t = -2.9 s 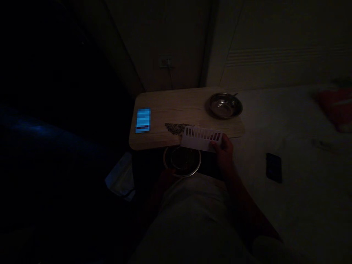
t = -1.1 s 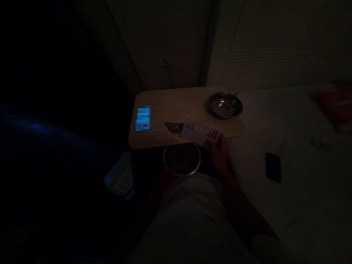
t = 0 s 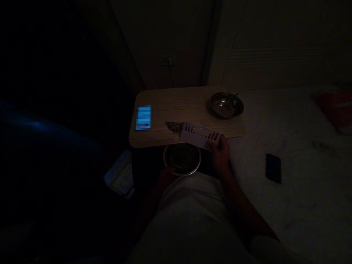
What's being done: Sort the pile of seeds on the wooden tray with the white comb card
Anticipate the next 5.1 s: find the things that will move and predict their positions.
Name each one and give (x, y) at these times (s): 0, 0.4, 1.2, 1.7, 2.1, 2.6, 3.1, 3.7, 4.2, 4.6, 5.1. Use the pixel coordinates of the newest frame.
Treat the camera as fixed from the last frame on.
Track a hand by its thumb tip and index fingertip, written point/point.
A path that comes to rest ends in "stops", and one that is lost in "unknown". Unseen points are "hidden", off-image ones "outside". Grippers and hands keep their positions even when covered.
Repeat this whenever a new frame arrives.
white slotted comb card: (200, 137) (204, 136) (203, 129) (202, 130) (202, 131) (201, 133) (201, 133) (201, 135) (197, 136) (206, 135) (203, 135)
right hand: (210, 141)/(212, 137) (214, 140)/(216, 136) (212, 136)/(214, 133) (211, 136)/(212, 132) (211, 137)/(212, 133) (210, 138)/(211, 134) (210, 138)/(211, 134) (210, 139)/(212, 135) (208, 140)/(209, 136) (215, 138)/(218, 134) (212, 139)/(215, 134)

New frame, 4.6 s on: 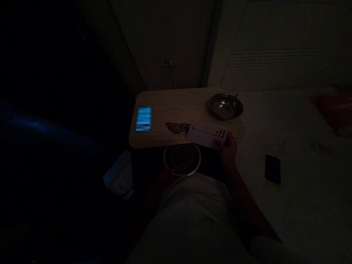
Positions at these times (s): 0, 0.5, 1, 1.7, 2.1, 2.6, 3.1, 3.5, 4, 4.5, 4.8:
white slotted comb card: (207, 136) (204, 136) (200, 130) (198, 129) (196, 133) (207, 130) (197, 132) (198, 128) (198, 132) stops
right hand: (216, 138)/(219, 135) (213, 140)/(216, 135) (207, 137)/(212, 133) (207, 136)/(210, 132) (205, 139)/(209, 134) (215, 136)/(221, 133) (205, 137)/(210, 134) (207, 134)/(210, 131) (207, 137)/(211, 134) stops

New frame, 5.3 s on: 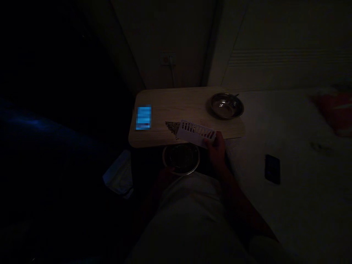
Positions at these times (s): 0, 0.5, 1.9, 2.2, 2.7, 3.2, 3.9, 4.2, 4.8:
white slotted comb card: (196, 134) (195, 135) (200, 127) (199, 129) (197, 134) (195, 135) (201, 134) stops

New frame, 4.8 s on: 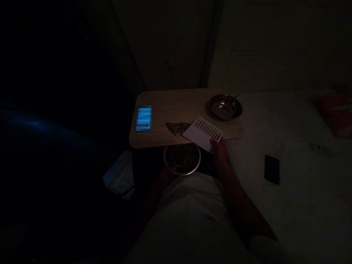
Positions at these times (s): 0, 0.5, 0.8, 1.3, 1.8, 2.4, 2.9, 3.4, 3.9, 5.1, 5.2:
white slotted comb card: (203, 134) (205, 134) (211, 133) (210, 133) (209, 134) (213, 133) (215, 134) (211, 132) (213, 135) stops
right hand: (211, 140)/(214, 135) (214, 140)/(216, 135) (220, 138)/(225, 135) (219, 138)/(224, 136) (219, 138)/(224, 137) (222, 138)/(226, 135) (223, 137)/(226, 137) (220, 138)/(222, 137) stops

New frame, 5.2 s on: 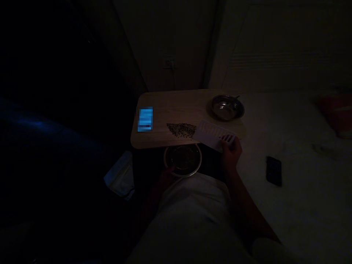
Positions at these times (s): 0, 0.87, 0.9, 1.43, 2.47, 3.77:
right hand: (223, 141)/(225, 140) (220, 141)/(222, 140) (220, 142)/(221, 140) (223, 141)/(226, 139) (218, 140)/(220, 139) (217, 139)/(218, 139)

